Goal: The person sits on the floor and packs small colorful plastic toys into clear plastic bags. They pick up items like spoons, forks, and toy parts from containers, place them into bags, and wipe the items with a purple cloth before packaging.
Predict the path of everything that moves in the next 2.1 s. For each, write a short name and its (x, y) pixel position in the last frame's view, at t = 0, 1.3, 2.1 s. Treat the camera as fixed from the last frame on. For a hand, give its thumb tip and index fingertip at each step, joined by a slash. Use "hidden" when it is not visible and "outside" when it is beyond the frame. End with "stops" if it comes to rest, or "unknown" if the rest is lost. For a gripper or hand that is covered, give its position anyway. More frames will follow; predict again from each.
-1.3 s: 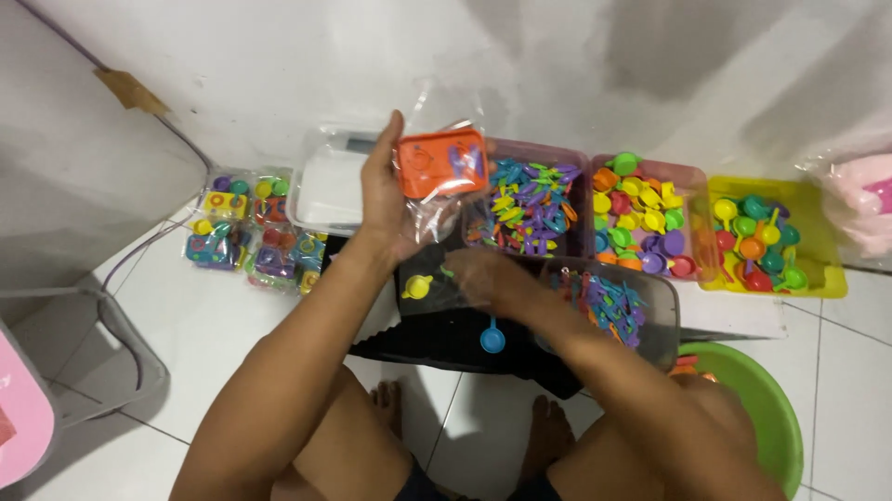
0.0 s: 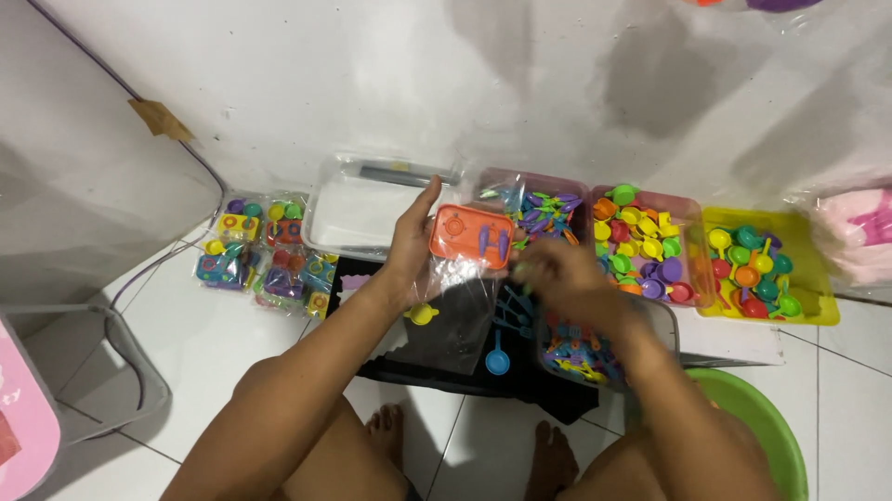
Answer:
clear plastic bag with orange toy stove: (471, 237) (520, 301) (526, 297)
small green toy utensils: (521, 269) (544, 267) (531, 277)
left hand: (443, 166)/(500, 207) (514, 225)/(546, 279) (514, 216)/(553, 272)
right hand: (524, 279)/(519, 261) (554, 260)/(555, 244) (550, 259)/(536, 254)

